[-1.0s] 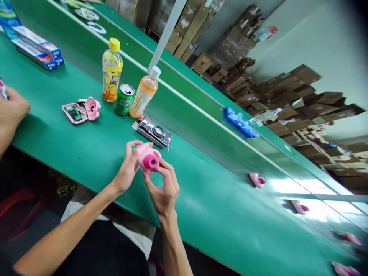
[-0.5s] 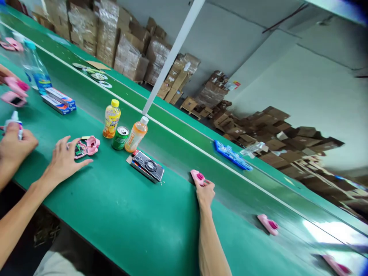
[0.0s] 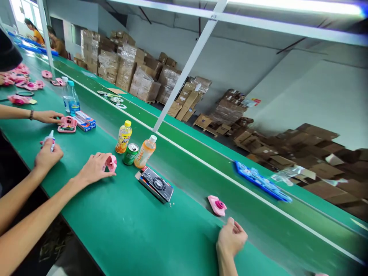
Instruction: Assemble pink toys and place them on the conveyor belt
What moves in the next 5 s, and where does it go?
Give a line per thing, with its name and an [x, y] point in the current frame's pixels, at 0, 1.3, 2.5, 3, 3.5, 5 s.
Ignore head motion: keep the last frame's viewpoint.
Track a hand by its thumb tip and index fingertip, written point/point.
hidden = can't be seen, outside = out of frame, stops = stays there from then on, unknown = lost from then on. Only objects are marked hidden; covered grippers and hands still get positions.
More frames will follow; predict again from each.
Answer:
pink toy camera: [109, 163] [142, 223] [135, 225] [134, 224] [143, 231] [139, 227]
yellow adhesive backing paper: hidden [129, 208] [126, 218] hidden hidden hidden
left hand: [115, 173]/[112, 157] [128, 204]/[131, 198] [128, 211]/[133, 200] [127, 209]/[127, 204] [132, 229]/[135, 221] [128, 226]/[132, 224]
right hand: [228, 211]/[230, 217] [131, 214]/[128, 212] [131, 222]/[122, 218] unknown

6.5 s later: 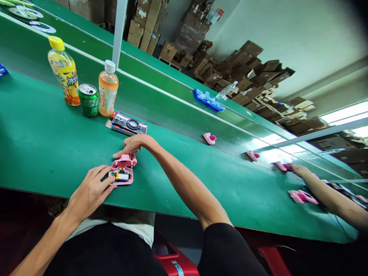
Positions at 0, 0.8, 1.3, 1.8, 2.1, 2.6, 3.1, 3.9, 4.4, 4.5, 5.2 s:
pink toy camera: [122, 169] [113, 149] [111, 135] [109, 129] [111, 132] [113, 136] [122, 145] [191, 111] [192, 115] stops
pink toy camera: outside outside outside outside outside outside outside outside outside outside [71, 129]
left hand: [115, 184]/[117, 179] [94, 141]/[106, 137] [91, 132]/[103, 128] [97, 125]/[105, 127] [100, 124]/[104, 127] [104, 126]/[107, 125] [114, 137]/[116, 136] [103, 175]/[110, 168] [99, 167]/[103, 160] [82, 155]/[79, 148] [86, 132]/[75, 121]
right hand: [113, 159]/[129, 159] [117, 142]/[110, 138] [108, 140]/[112, 139] [113, 139]/[113, 137] [113, 144]/[114, 142] [123, 139]/[122, 135] [123, 156]/[129, 152] [179, 120]/[183, 119] [195, 120]/[194, 120] unknown

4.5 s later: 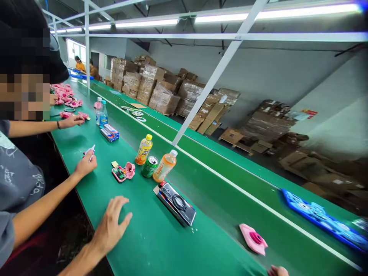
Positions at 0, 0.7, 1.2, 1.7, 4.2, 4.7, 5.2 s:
pink toy camera: [123, 172] [133, 183] [160, 259] [163, 255] [171, 261] [167, 250] [167, 251]
left hand: [129, 208]/[129, 199] [138, 188]/[135, 175] [145, 234]/[153, 228] [145, 232]/[147, 231] [149, 248]/[150, 242] [147, 265]/[152, 258] [148, 251]/[152, 250]

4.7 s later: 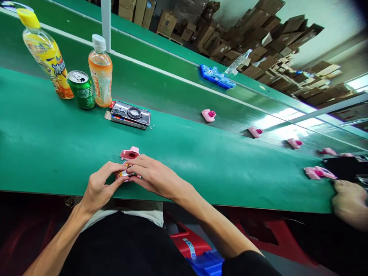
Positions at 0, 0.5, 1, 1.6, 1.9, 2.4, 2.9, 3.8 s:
pink toy camera: [129, 163] [130, 162] [131, 163] [131, 162] [131, 163] [131, 167] [110, 163] [111, 135]
left hand: [125, 175]/[127, 169] [122, 167]/[126, 163] [122, 166]/[125, 166] [123, 180]/[129, 169] [123, 181]/[129, 171] [124, 181]/[127, 178] [98, 160]/[100, 143] [99, 126]/[111, 124]
right hand: [129, 179]/[125, 175] [135, 172]/[126, 169] [131, 176]/[127, 174] [132, 179]/[123, 174] [133, 179]/[129, 175] [118, 146]/[138, 153] [119, 155]/[121, 151] [115, 139]/[117, 133]

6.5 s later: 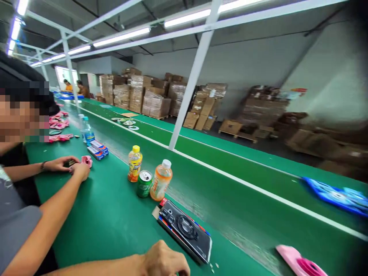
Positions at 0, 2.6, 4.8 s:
pink toy camera: [84, 162] [124, 245] outside
left hand: outside [111, 220]/[115, 214] outside

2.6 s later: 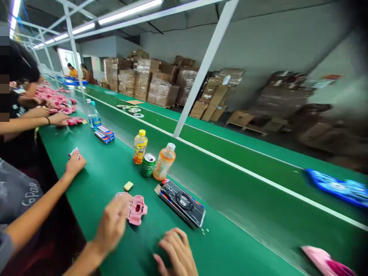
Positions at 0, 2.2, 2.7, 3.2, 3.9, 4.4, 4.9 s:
pink toy camera: [132, 209] [158, 267] [152, 273] outside [145, 261] [153, 267] [154, 264]
left hand: [121, 191]/[124, 187] [148, 235]/[150, 243] unknown
right hand: [155, 252]/[154, 240] [147, 240]/[144, 239] unknown

